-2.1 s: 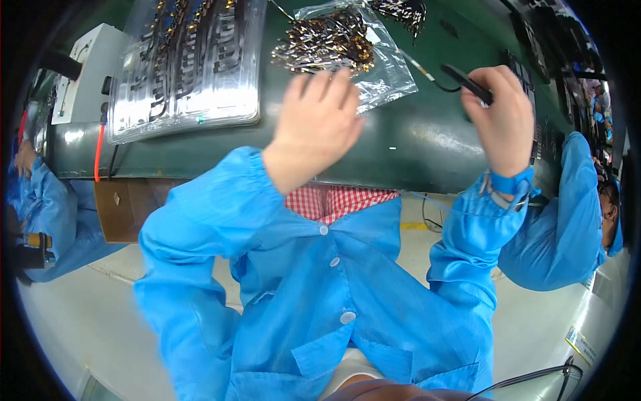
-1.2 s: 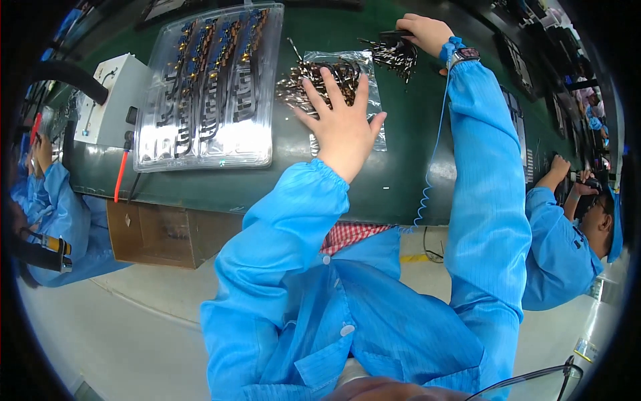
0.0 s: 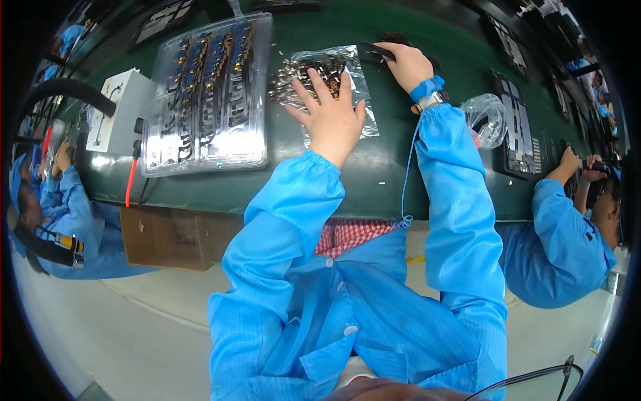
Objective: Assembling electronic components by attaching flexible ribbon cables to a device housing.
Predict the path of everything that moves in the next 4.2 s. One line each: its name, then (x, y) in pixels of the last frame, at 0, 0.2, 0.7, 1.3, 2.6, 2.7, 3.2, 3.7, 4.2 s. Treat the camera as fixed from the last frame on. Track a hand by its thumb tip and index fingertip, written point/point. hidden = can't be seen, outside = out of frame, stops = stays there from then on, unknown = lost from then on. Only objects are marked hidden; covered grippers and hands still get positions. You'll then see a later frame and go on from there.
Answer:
black tweezers: (379, 51) (413, 58) (421, 126) (443, 80) (436, 57) (438, 56) (386, 154) (408, 135) (401, 128)
left hand: (359, 104)/(343, 76) (361, 92)/(347, 66) (355, 88)/(349, 57) (371, 99)/(376, 65) (371, 119)/(362, 82) (369, 119)/(360, 81) (352, 151)/(339, 110) (342, 134)/(322, 92) (346, 121)/(328, 85)
right hand: (384, 60)/(376, 49) (400, 60)/(396, 44) (408, 123)/(398, 101) (434, 80)/(430, 73) (439, 68)/(446, 66) (441, 66)/(447, 64) (393, 137)/(392, 130) (394, 137)/(391, 124) (386, 132)/(392, 124)

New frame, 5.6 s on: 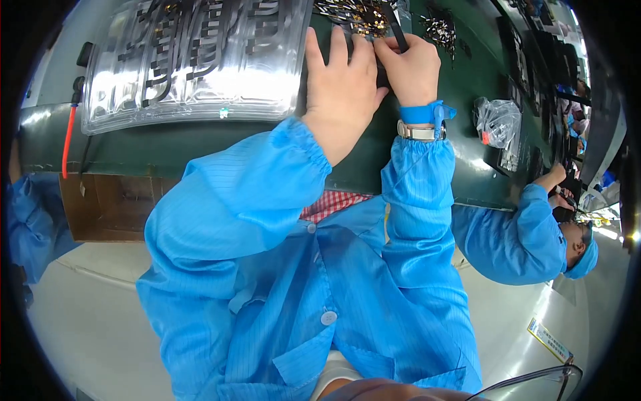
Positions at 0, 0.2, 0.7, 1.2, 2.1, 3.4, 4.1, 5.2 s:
black tweezers: (396, 28) (388, 24) (400, 51) (412, 51) (457, 64) (472, 47) (412, 104) (438, 98)
right hand: (380, 41)/(385, 43) (379, 39)/(384, 42) (384, 52)/(385, 38) (394, 48)/(397, 41) (460, 71)/(464, 65) (465, 58)/(467, 55) (430, 109)/(427, 98) (426, 100)/(430, 91)

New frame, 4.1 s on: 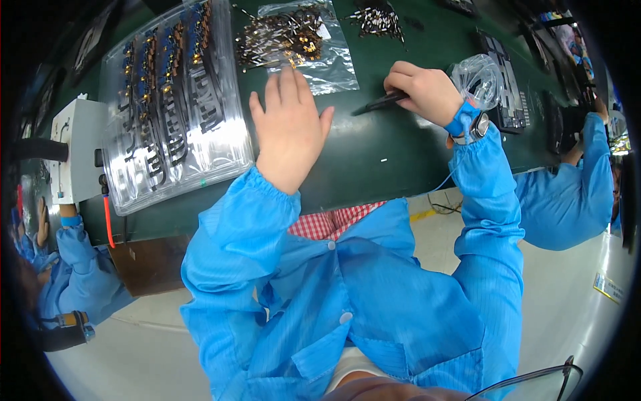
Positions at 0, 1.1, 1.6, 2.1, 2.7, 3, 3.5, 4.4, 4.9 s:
black tweezers: (383, 101) (403, 86) (362, 52) (310, 50) (323, 48) (324, 57) (328, 85) (337, 92) (338, 79)
left hand: (323, 108)/(296, 71) (323, 107)/(306, 73) (321, 107)/(298, 75) (323, 102)/(297, 69) (323, 102)/(296, 69) (326, 105)/(298, 75) (324, 111)/(299, 79) (324, 117)/(299, 80) (323, 121)/(297, 84)
right hand: (402, 99)/(394, 90) (391, 93)/(394, 82) (343, 69)/(347, 60) (307, 62)/(318, 56) (306, 59)/(324, 62) (326, 69)/(317, 56) (321, 82)/(314, 67) (330, 85)/(312, 70) (334, 79)/(309, 63)

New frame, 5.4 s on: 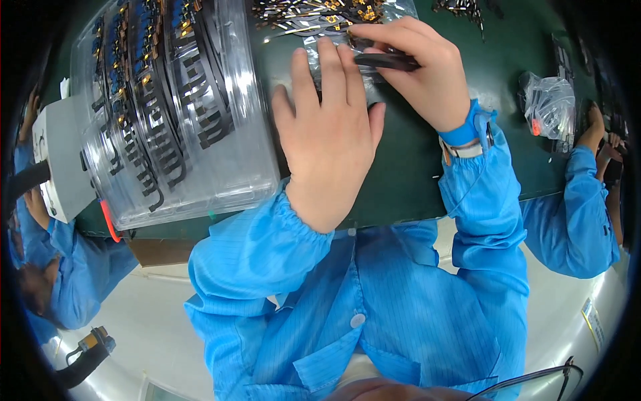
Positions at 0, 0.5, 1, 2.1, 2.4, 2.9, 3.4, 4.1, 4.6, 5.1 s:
black tweezers: (387, 61) (361, 35) (370, 28) (376, 31) (376, 29) (386, 31) (417, 30) (478, 100) (467, 134) (468, 106)
thin black flex cable: hidden hidden hidden (346, 44) (351, 43) (357, 44) (385, 48) (439, 126) (440, 126) (447, 122)
left hand: (370, 104)/(342, 59) (374, 103)/(347, 53) (370, 88)/(345, 49) (365, 88)/(332, 43) (366, 83)/(334, 40) (365, 83)/(325, 35) (365, 67)/(320, 20) (403, 126)/(416, 105) (420, 174)/(440, 166) (427, 173)/(446, 166)
right hand: (383, 60)/(358, 34) (357, 46)/(368, 29) (397, 52)/(399, 41) (391, 49)/(392, 44) (399, 50)/(394, 39) (415, 56)/(415, 45) (437, 54)/(437, 47) (468, 96)/(460, 86) (465, 115)/(456, 92) (464, 100)/(462, 90)

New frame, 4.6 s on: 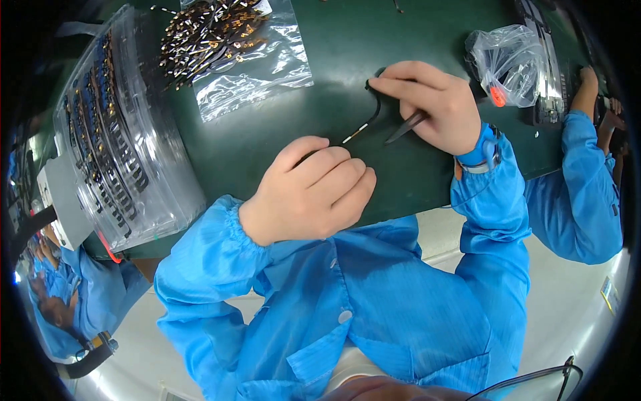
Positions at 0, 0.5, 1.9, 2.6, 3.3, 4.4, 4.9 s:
black tweezers: (408, 125) (398, 93) (395, 71) (368, 45) (374, 68) (446, 53) (523, 151)
left hand: (348, 182)/(366, 171) (354, 181)/(370, 170) (293, 22)/outside (300, 8)/outside outside unknown
right hand: (405, 105)/(380, 81) (394, 88)/(385, 77) (378, 74)/(368, 60) (339, 46)/(330, 29) (353, 73)/(348, 55) (414, 37)/(416, 7) (511, 149)/(483, 116)

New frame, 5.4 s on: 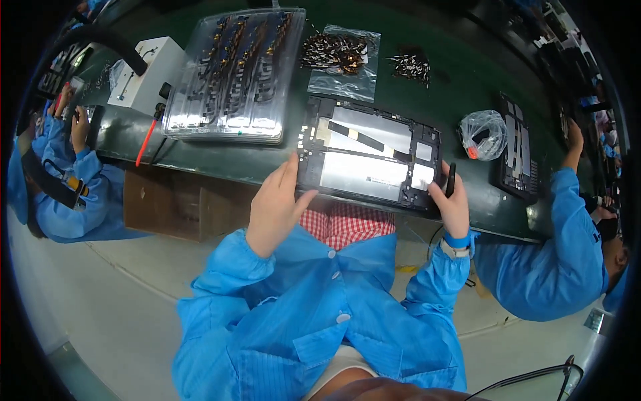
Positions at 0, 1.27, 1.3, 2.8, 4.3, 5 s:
black tweezers: (451, 180) (453, 161) (454, 166) (474, 158) (172, 197) (133, 191)
black and silver tablet housing: (370, 156) (360, 140) stops
left hand: (311, 194)/(294, 154) (396, 203)/(429, 179) (398, 197)/(431, 173) (439, 176)/(446, 156) (146, 210)/(148, 192) (128, 219)/(123, 203)
right hand: (431, 185)/(442, 163) (455, 160)/(457, 150) (454, 161)/(455, 152) (457, 150)/(460, 139) (156, 204)/(154, 208) (117, 204)/(119, 205)

